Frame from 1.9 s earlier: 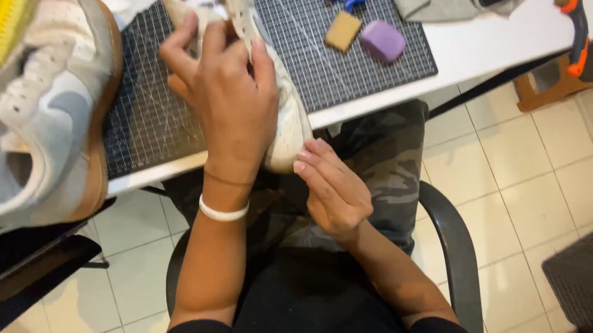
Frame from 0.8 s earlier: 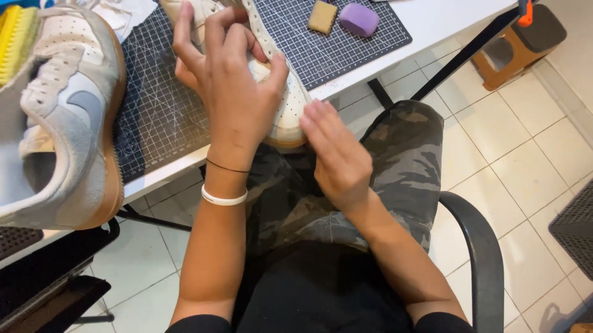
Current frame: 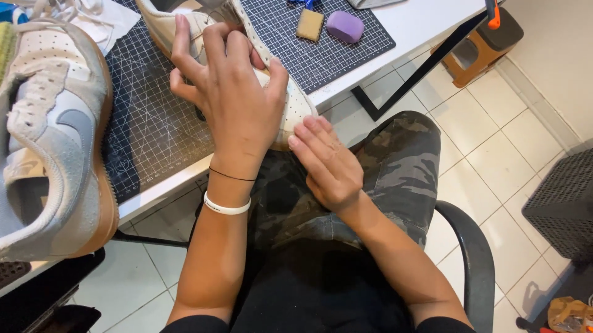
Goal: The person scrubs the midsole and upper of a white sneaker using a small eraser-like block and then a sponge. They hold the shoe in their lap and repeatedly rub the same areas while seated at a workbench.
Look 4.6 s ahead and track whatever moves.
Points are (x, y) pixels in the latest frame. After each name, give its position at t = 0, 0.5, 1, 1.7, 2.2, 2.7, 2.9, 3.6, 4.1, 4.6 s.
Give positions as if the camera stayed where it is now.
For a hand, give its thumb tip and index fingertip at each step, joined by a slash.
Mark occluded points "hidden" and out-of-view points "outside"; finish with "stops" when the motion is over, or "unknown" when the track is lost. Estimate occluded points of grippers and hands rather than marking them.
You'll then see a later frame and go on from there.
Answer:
white unlaced sneaker with gum sole: (252, 59) (255, 68) (252, 71) (261, 70) (279, 62) (313, 93) (402, 166) (321, 236) (339, 234) (345, 237)
small eraser-like scrubbing pad: hidden hidden hidden hidden (361, 133) (340, 154) (328, 158) (283, 172) (338, 205) hidden
left hand: (263, 61)/(254, 71) (267, 66)/(254, 72) (263, 64)/(251, 75) (266, 62)/(254, 73) (260, 61)/outside (286, 44)/(297, 42) (394, 217)/(397, 196) (274, 210)/(297, 183) (310, 214)/(311, 191) (316, 208)/(316, 189)
right hand: (316, 159)/(293, 140) (316, 156)/(298, 139) (318, 135)/(307, 123) (324, 128)/(318, 110) (372, 135)/(366, 120) (338, 146)/(331, 147) (372, 169)/(362, 140) (300, 165)/(284, 166) (371, 226)/(340, 219) (348, 217)/(328, 206)

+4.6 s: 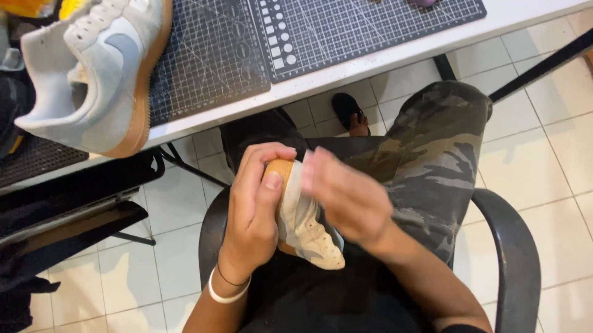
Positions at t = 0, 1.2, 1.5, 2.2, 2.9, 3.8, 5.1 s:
white unlaced sneaker with gum sole: (301, 215) (298, 214) (299, 217) (292, 223) (279, 229) (271, 231) (281, 226)
left hand: (272, 174)/(293, 159) (274, 179)/(292, 158) (274, 182)/(292, 161) (271, 187)/(291, 162) (258, 190)/(286, 168) (250, 186)/(277, 165) (258, 185)/(281, 166)
right hand: (322, 198)/(305, 180) (321, 180)/(304, 170) (319, 177)/(301, 170) (323, 217)/(303, 202) (313, 213)/(302, 201) (289, 189)/(287, 178) (299, 220)/(292, 207)

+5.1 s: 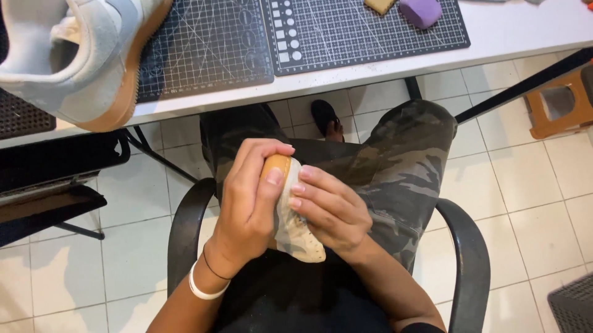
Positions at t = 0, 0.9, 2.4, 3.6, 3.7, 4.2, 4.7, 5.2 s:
white unlaced sneaker with gum sole: (289, 213) (298, 214) (251, 231) (254, 235) (252, 235) (252, 238) (251, 239) (243, 240)
left hand: (274, 169)/(292, 155) (277, 170)/(295, 155) (221, 255)/(235, 225) (228, 269)/(240, 238) (228, 270)/(241, 239) (237, 277)/(248, 248) (236, 281)/(249, 250) (232, 284)/(245, 253)
right hand: (302, 209)/(295, 197) (319, 208)/(296, 197) (278, 260)/(259, 239) (290, 284)/(268, 264) (287, 288)/(268, 271) (282, 282)/(276, 255) (270, 296)/(257, 287) (268, 287)/(256, 277)

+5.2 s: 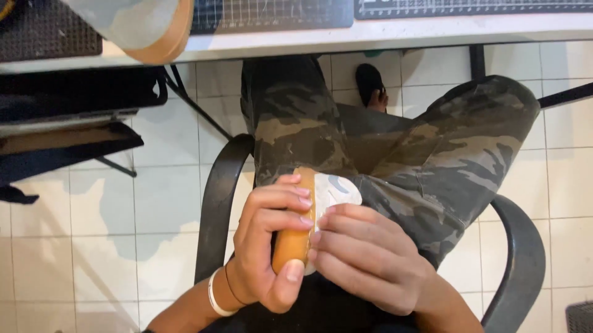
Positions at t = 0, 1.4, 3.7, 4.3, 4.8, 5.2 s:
white unlaced sneaker with gum sole: (308, 213) (324, 217) (313, 216) (311, 217) (310, 226) (317, 218)
left hand: (295, 262)/(305, 227) (293, 289)/(297, 256) (281, 286)/(286, 256) (272, 302)/(279, 269) (274, 306)/(274, 275) (280, 294)/(276, 271)
right hand: (326, 267)/(313, 254) (335, 289)/(310, 280) (311, 264)/(299, 255) (319, 266)/(302, 254) (360, 192)/(344, 189) (364, 195)/(367, 191)

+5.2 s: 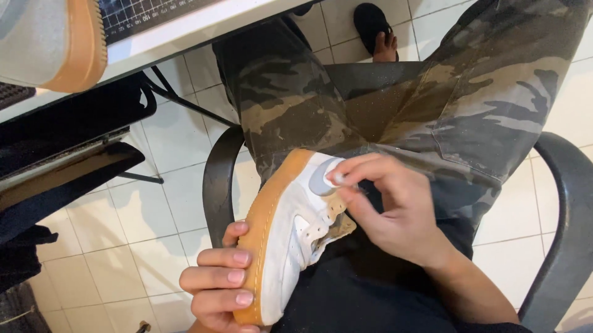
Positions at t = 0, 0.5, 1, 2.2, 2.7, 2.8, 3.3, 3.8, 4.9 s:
white unlaced sneaker with gum sole: (289, 229) (277, 236) (273, 246) (279, 241) (277, 246) (277, 244) (278, 245) (281, 243) (283, 243)
small eraser-like scrubbing pad: (337, 179) hidden hidden hidden (276, 225) hidden hidden hidden (287, 219)
left hand: outside/(247, 301) outside/(248, 297) outside/(249, 301) outside/(259, 302) outside/(263, 301) outside/(264, 304) outside/(265, 300) outside/(265, 302) outside/(260, 301)
right hand: (343, 191)/(345, 186) (300, 226)/(285, 225) (291, 225)/(283, 225) (289, 257)/(286, 256) (287, 240)/(283, 239) (286, 260)/(282, 259) (279, 234)/(277, 235) (284, 258)/(282, 263) (292, 217)/(284, 218)

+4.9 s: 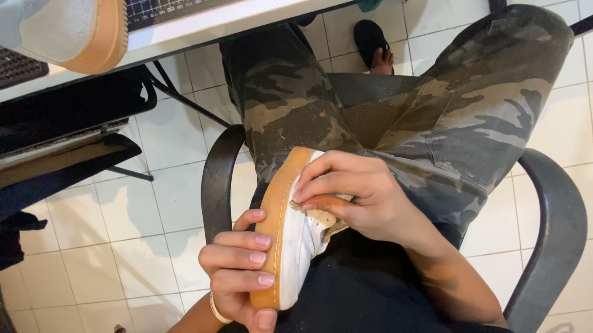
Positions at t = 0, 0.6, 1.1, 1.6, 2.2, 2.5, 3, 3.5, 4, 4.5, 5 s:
white unlaced sneaker with gum sole: (292, 227) (286, 229) (284, 226) (284, 223) (288, 225) (289, 228) (286, 225) (282, 223) stops
small eraser-like scrubbing pad: (296, 203) hidden hidden hidden (293, 224) hidden hidden hidden (289, 254) (288, 266) (286, 266)
left hand: (265, 315)/(267, 280) (264, 315)/(267, 281) (263, 314)/(266, 280) (260, 315)/(267, 278) (258, 310)/(264, 274) (258, 314)/(265, 277) (256, 308)/(261, 271) (252, 305)/(259, 268) stops
right hand: (302, 202)/(295, 203) (308, 211)/(288, 224) (306, 216)/(288, 231) (306, 218)/(287, 232) (314, 228)/(289, 232) (305, 214)/(291, 225) (305, 210)/(293, 224) (320, 254)/(287, 245) (305, 239)/(288, 248) (309, 251)/(287, 256) (308, 253)/(286, 258)

